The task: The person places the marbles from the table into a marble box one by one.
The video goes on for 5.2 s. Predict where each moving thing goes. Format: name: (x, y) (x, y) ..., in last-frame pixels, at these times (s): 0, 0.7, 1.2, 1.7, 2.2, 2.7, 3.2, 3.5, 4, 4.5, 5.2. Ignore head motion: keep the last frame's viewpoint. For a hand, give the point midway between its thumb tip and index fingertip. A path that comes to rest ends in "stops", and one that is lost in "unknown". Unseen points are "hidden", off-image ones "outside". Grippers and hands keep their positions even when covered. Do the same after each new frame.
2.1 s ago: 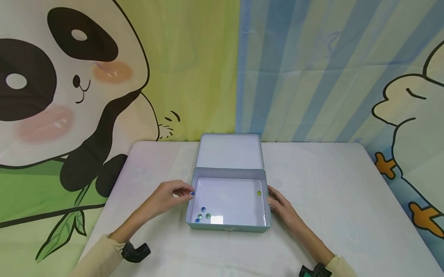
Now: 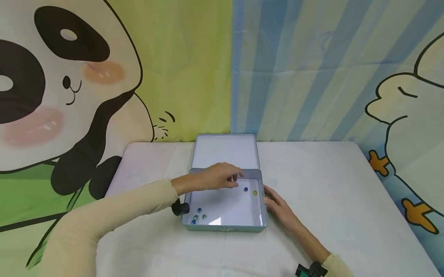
green glass marble: (156, 186) (156, 186) (158, 185) (159, 185) (169, 177) (189, 174) (211, 176) (236, 185) (249, 190) (247, 190) (213, 220)
left hand: (238, 183) (156, 174) (154, 187) (155, 187) (166, 179) (187, 177) (210, 179) (234, 187) (248, 192) (249, 191) (198, 174)

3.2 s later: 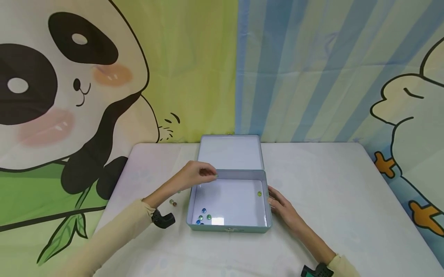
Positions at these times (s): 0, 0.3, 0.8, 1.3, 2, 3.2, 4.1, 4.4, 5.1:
green glass marble: (216, 176) (241, 185) (254, 190) (252, 191) (215, 213) stops
clear yellowish glass marble: (171, 201) (171, 201) (171, 201) (171, 201) (171, 201) (171, 201) (174, 188) (183, 186) (219, 183)
left hand: (214, 179) (238, 188) (252, 193) (253, 192) (203, 174) (169, 205) (171, 192) (181, 190) (218, 186)

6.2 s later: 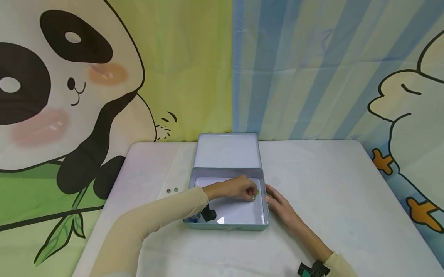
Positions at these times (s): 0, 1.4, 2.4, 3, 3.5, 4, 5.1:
clear yellowish glass marble: (253, 198) (211, 214) stops
red glass marble: (171, 203) (171, 203) (174, 201) (174, 201) (175, 194) (182, 189) (247, 187)
left hand: (252, 200) (167, 194) (172, 204) (171, 204) (173, 197) (180, 192) (244, 191)

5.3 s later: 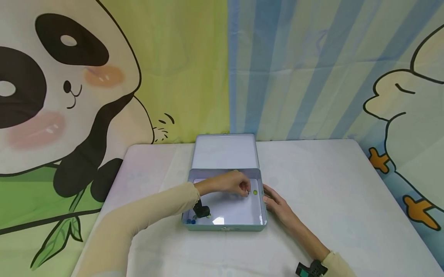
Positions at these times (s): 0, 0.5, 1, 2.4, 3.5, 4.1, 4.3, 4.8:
red glass marble: (248, 193) (249, 196) (249, 196) (201, 218) stops
gray swirled glass marble: (166, 192) (166, 192) (166, 192) (166, 192) (166, 192) (165, 192) (164, 189) (189, 183)
left hand: (246, 195) (248, 200) (248, 200) (160, 191) (164, 195) (163, 195) (162, 192) (188, 186)

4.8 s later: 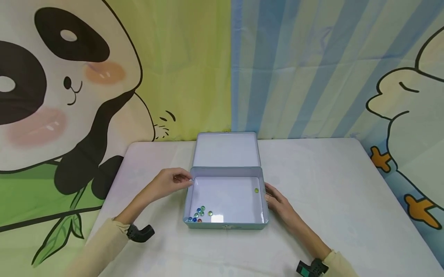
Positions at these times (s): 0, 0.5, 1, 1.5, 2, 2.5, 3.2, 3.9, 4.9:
gray swirled glass marble: (191, 181) (221, 185) (239, 199) (257, 209) stops
left hand: (189, 184) (220, 189) (238, 203) (255, 212) (258, 211) (258, 211) (211, 171) (169, 185) (172, 187)

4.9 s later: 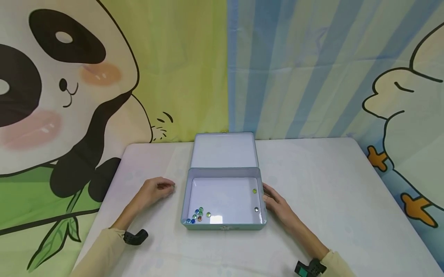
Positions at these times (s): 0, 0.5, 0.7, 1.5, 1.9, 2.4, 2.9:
green glass marble: (173, 187) (180, 178) (187, 176) (238, 187) stops
left hand: (170, 189) (179, 179) (186, 178) (236, 189) (238, 196) (239, 194) (207, 180)

